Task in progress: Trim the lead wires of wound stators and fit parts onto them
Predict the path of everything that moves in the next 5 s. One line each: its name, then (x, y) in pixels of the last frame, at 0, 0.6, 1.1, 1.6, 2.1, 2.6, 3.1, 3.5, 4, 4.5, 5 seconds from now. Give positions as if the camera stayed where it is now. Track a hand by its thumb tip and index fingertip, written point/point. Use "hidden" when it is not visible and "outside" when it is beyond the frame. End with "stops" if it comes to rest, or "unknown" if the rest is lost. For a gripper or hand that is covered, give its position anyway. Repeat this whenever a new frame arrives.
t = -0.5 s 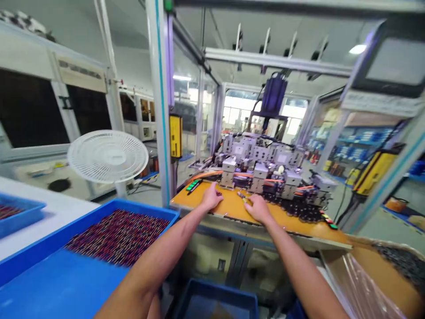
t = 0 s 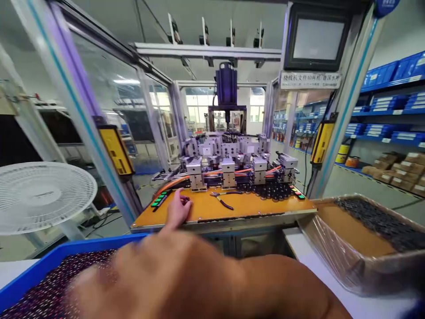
red wire-wound stator: (185, 201) (196, 245) (194, 282) (199, 299) (204, 304) (200, 310) outside outside outside outside outside
left hand: (190, 201)/(186, 191) (201, 251)/(187, 226) (201, 295)/(180, 259) (203, 315)/(183, 274) outside/(193, 283) outside/(199, 296) outside/(208, 312) outside/(210, 312) outside/(207, 313) outside/(206, 312) outside

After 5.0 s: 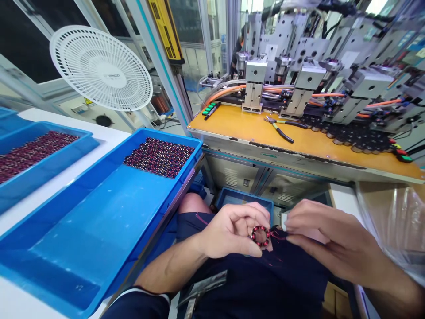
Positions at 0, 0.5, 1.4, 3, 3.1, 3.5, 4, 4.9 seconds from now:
red wire-wound stator: (260, 236) (262, 239) (260, 218) (269, 221) (270, 214) (275, 218) (267, 211) (264, 210)
left hand: (264, 264)/(268, 232) (260, 263)/(270, 233) (254, 228)/(259, 215) unknown
right hand: (288, 240)/(283, 232) (276, 248)/(268, 247) (273, 223)/(269, 225) (275, 239)/(271, 227) (278, 225)/(275, 220) (272, 208)/(277, 216) (278, 207)/(278, 215) (281, 207)/(282, 217)

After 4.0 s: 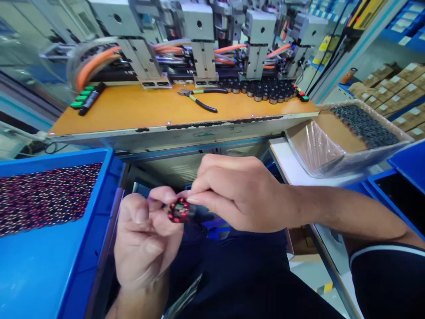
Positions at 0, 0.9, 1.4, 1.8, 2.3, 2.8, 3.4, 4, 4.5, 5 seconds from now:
red wire-wound stator: (180, 211) (184, 208) (187, 207) (202, 191) (197, 199) (199, 205) (190, 210) (138, 213) (134, 204) (157, 198)
yellow and black wire cutters: (198, 97) (198, 97) (198, 97) (198, 97) (198, 97) (198, 97) (198, 97) (195, 94) (219, 127) (216, 210)
left hand: (166, 234)/(152, 214) (190, 219)/(167, 218) (191, 226)/(171, 213) (168, 186)/(172, 179) (211, 205)/(201, 188) (206, 216)/(203, 200) (194, 221)/(200, 207) (150, 224)/(149, 218) (145, 214)/(145, 207) (166, 208)/(164, 200)
right hand: (188, 199)/(199, 206) (202, 194)/(206, 205) (192, 216)/(201, 211) (204, 193)/(199, 188) (210, 204)/(200, 201) (215, 206)/(209, 213) (209, 212)/(207, 217) (194, 104)/(199, 94) (224, 141)/(213, 124) (226, 232)/(202, 207)

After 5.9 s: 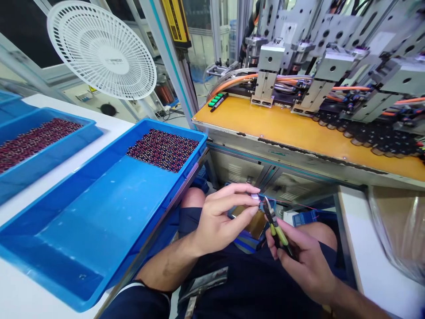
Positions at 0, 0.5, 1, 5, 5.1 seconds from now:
red wire-wound stator: (255, 198) (255, 207) (255, 209) hidden hidden
yellow and black wire cutters: (276, 229) (283, 242) (278, 240) (275, 117) (275, 117)
left hand: (256, 210)/(263, 205) (252, 217)/(247, 208) (250, 221)/(247, 213) unknown
right hand: (275, 245)/(267, 218) (291, 270)/(288, 233) (287, 269)/(283, 231) outside unknown

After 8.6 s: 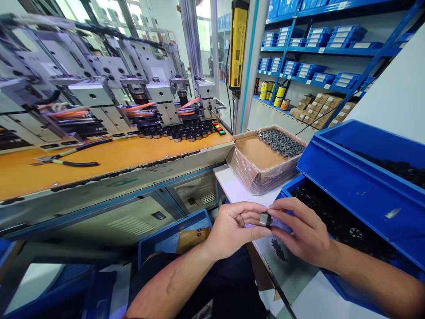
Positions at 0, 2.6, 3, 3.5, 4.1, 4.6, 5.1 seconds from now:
bare metal stator core: (264, 219) (244, 207) (267, 219) (267, 219) (269, 219) (273, 224) (274, 219)
black plastic stator end cap: (269, 221) (241, 207) (263, 219) (263, 219) (265, 219) (273, 228) (273, 222)
left hand: (273, 238)/(268, 212) (254, 221)/(250, 200) (276, 236)/(271, 213) (276, 236)/(271, 211) (281, 240)/(271, 214) (277, 233)/(276, 218) (276, 231)/(274, 206)
right hand: (273, 225)/(267, 214) (306, 187)/(294, 183) (276, 217)/(270, 213) (278, 224)/(272, 213) (276, 230)/(275, 218) (281, 228)/(275, 220) (281, 226)/(277, 216)

